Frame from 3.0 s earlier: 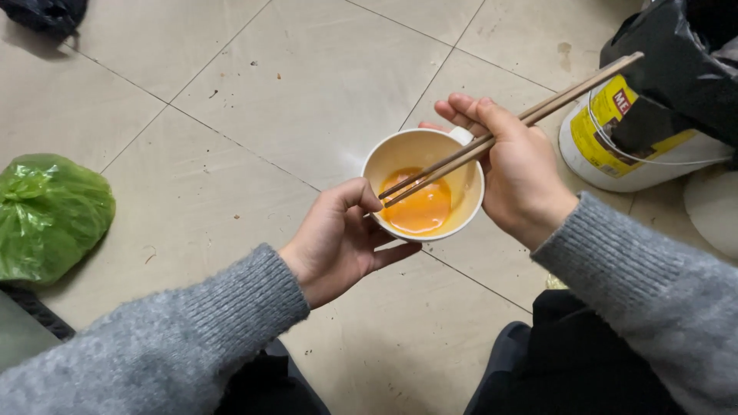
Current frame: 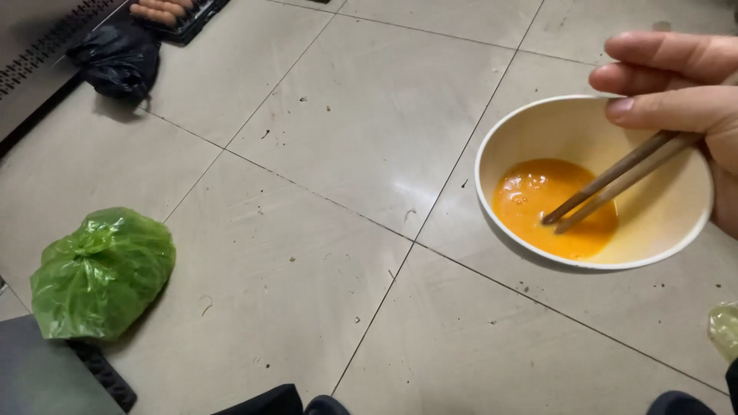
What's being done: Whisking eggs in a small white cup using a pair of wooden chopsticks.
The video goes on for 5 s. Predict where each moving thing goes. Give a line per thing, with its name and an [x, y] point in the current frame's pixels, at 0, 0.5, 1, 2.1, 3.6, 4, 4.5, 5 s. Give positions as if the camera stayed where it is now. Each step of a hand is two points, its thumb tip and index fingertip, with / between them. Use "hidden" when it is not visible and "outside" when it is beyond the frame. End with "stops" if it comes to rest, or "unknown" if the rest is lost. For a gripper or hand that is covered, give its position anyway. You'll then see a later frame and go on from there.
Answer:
small white cup: [593, 182] [586, 174] [586, 177] [569, 175] [470, 190] [461, 184] stops
pair of wooden chopsticks: [669, 141] [663, 134] [674, 138] outside [633, 84] [637, 103] [629, 107] [631, 101]
right hand: [613, 117]/[608, 50] [608, 110]/[602, 46] [606, 110]/[601, 56] [605, 108]/[598, 48] outside outside outside outside

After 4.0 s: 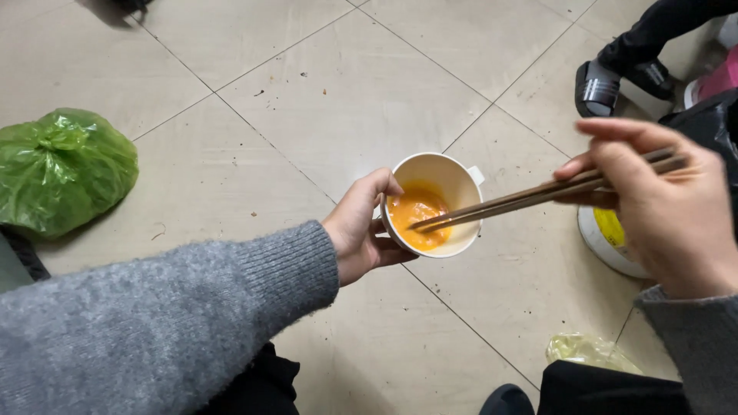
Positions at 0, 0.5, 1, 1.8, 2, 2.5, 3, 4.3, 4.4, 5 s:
pair of wooden chopsticks: [548, 193] [543, 193] [545, 190] [562, 178] [573, 180] [562, 185] [567, 175] [549, 185] [547, 184] [561, 180]
right hand: [598, 140]/[577, 127] [597, 139]/[578, 134] [597, 140]/[577, 133] [613, 136]/[592, 131] [622, 137]/[604, 135] [599, 134]/[577, 138] [610, 129]/[587, 130] [606, 141]/[587, 151] stops

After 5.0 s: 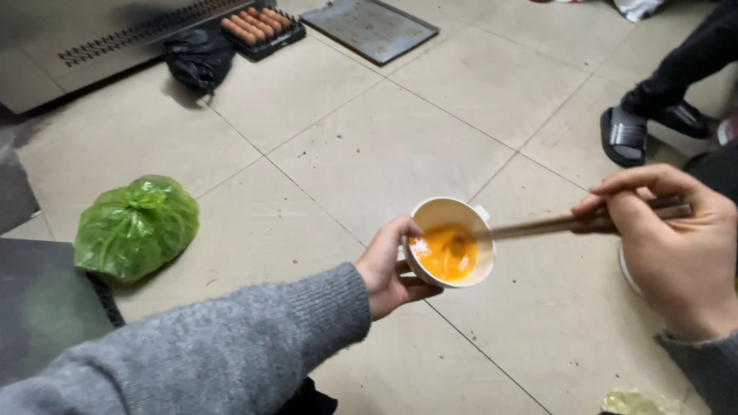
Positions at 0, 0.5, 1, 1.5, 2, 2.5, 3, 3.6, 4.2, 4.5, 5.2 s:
small white cup: [450, 242] [451, 243] [452, 243] [453, 244] [449, 244] [438, 244] [429, 243] [438, 243] [446, 242] [448, 242] [454, 243]
pair of wooden chopsticks: [571, 224] [560, 229] [566, 228] [564, 235] [540, 241] [535, 237] [538, 230] [534, 219] [532, 240] [537, 238] [550, 231]
left hand: [419, 235]/[428, 241] [418, 235]/[427, 239] [419, 237]/[429, 239] [421, 238]/[429, 239] [422, 236]/[430, 241] [411, 238]/[422, 239] [400, 236]/[411, 241] [410, 237]/[420, 241] [416, 236]/[430, 239] stops
right hand: [607, 185]/[595, 197] [601, 185]/[591, 199] [602, 187]/[592, 201] [605, 187]/[595, 201] [590, 199]/[580, 205] [592, 202]/[575, 202] [593, 196]/[577, 200] [602, 187]/[591, 189] [600, 189]/[587, 195] [607, 185]/[591, 192] [617, 180]/[605, 189]

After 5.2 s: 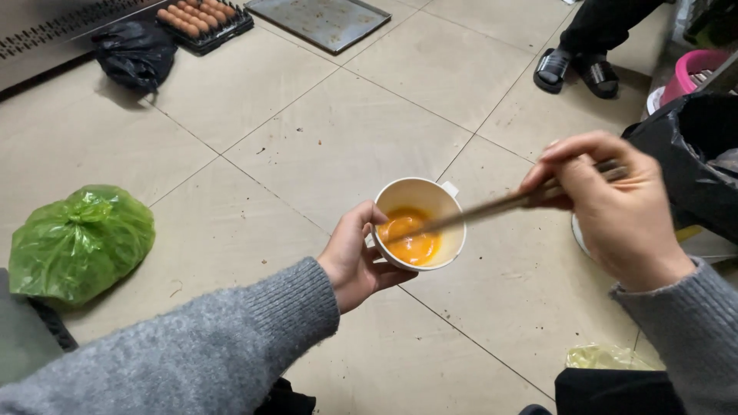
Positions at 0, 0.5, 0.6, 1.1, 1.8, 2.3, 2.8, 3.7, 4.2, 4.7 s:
pair of wooden chopsticks: [505, 204] [505, 208] [519, 200] [520, 199] [511, 210] [514, 211] [510, 210] [519, 208] [508, 219] [516, 210]
right hand: [560, 150]/[551, 159] [556, 153]/[547, 164] [556, 153]/[543, 164] [560, 150]/[547, 159] [552, 156]/[542, 167] [555, 156]/[544, 167] [547, 160]/[535, 165] [554, 169]/[534, 180] [536, 188]/[516, 191] [535, 185]/[512, 180]

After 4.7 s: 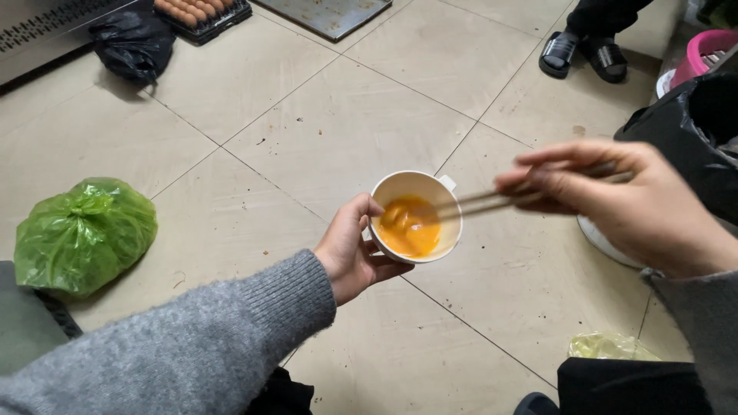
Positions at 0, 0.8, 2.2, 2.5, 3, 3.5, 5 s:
small white cup: [416, 217] [399, 202] stops
pair of wooden chopsticks: [517, 197] [499, 200] [500, 208] [498, 184] [500, 202] stops
left hand: [379, 216]/[394, 212] [365, 206]/[378, 203] [364, 207]/[376, 203] [364, 206]/[374, 204] [365, 206]/[377, 205] [367, 210]/[375, 211] [369, 208]/[382, 205]
right hand: [535, 171]/[512, 166] [519, 184]/[497, 196] [525, 180]/[508, 198] [537, 166]/[526, 180] [534, 170]/[522, 179] [531, 173]/[510, 179] [531, 173]/[511, 166]

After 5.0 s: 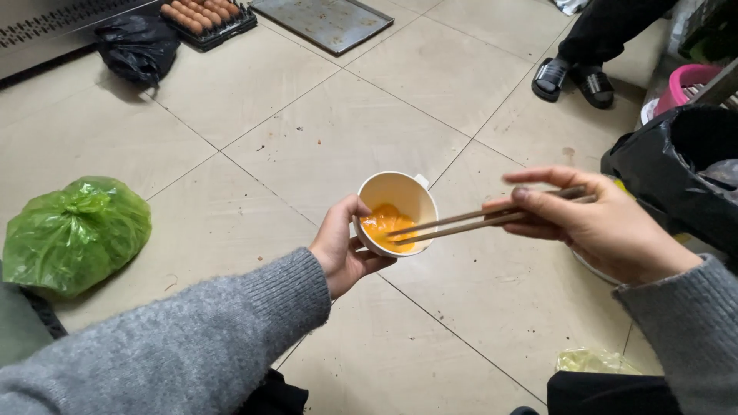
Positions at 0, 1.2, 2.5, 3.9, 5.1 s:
small white cup: [395, 213] [399, 219] [363, 224] [375, 222] [376, 226]
pair of wooden chopsticks: [492, 217] [483, 214] [466, 201] [494, 217] [495, 212]
left hand: [368, 215]/[379, 214] [370, 216]/[386, 224] [328, 227]/[345, 223] [344, 222]/[362, 218] [343, 227]/[363, 225]
right hand: [523, 188]/[505, 181] [525, 187]/[514, 184] [506, 182]/[487, 176] [519, 181]/[506, 181] [519, 186]/[496, 188]

